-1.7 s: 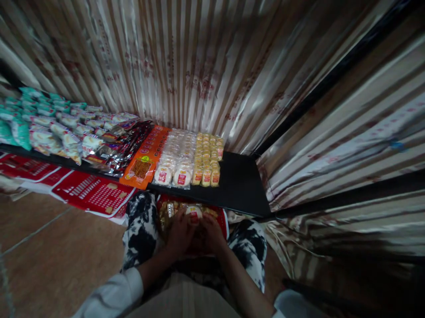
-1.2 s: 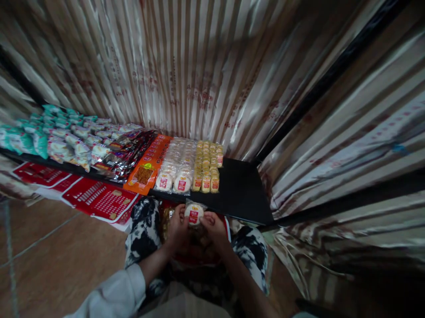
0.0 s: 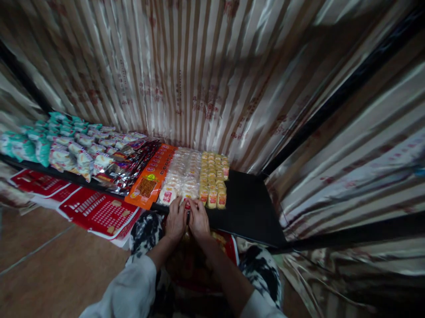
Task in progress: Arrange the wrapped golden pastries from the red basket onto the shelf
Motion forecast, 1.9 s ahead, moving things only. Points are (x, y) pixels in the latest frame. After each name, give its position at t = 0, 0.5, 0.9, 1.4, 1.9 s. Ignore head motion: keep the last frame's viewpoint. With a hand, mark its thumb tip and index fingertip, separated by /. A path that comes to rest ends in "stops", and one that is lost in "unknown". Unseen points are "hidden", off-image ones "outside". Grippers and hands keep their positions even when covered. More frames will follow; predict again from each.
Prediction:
left hand: (186, 210)/(187, 200) (185, 210)/(186, 200) (189, 228)/(194, 223) unknown
right hand: (192, 210)/(186, 199) (193, 215)/(187, 203) (212, 252)/(207, 247) unknown

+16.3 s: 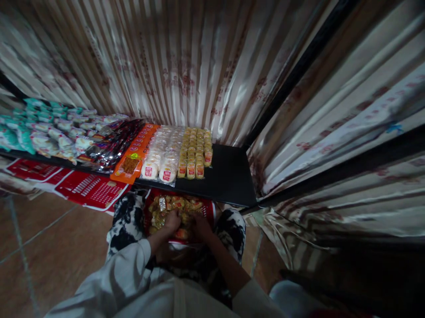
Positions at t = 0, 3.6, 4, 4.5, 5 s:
wrapped golden pastry: (186, 218) (215, 138) stops

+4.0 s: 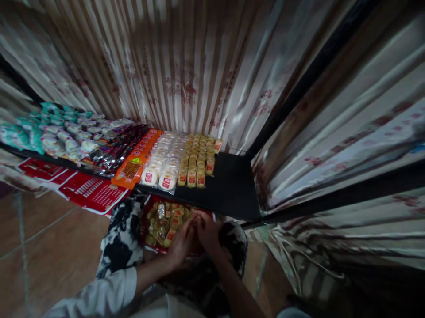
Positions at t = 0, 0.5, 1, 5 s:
wrapped golden pastry: hidden hidden (176, 228) (216, 149)
left hand: (192, 226)/(196, 217) (169, 234)/(173, 228) (171, 229)/(171, 221) (222, 213)/(223, 198)
right hand: (199, 216)/(193, 213) (177, 238)/(175, 235) (178, 231)/(179, 221) (216, 201)/(213, 193)

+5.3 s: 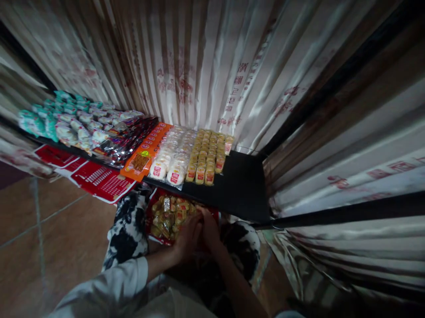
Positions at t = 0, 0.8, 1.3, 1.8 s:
wrapped golden pastry: hidden (173, 217) (183, 219) (198, 213)
left hand: (199, 224)/(203, 216) (167, 222)/(170, 213) (176, 222)/(180, 211) (189, 206)/(194, 213)
right hand: (202, 217)/(195, 209) (187, 223)/(181, 213) (198, 226)/(189, 209) (207, 216)/(204, 210)

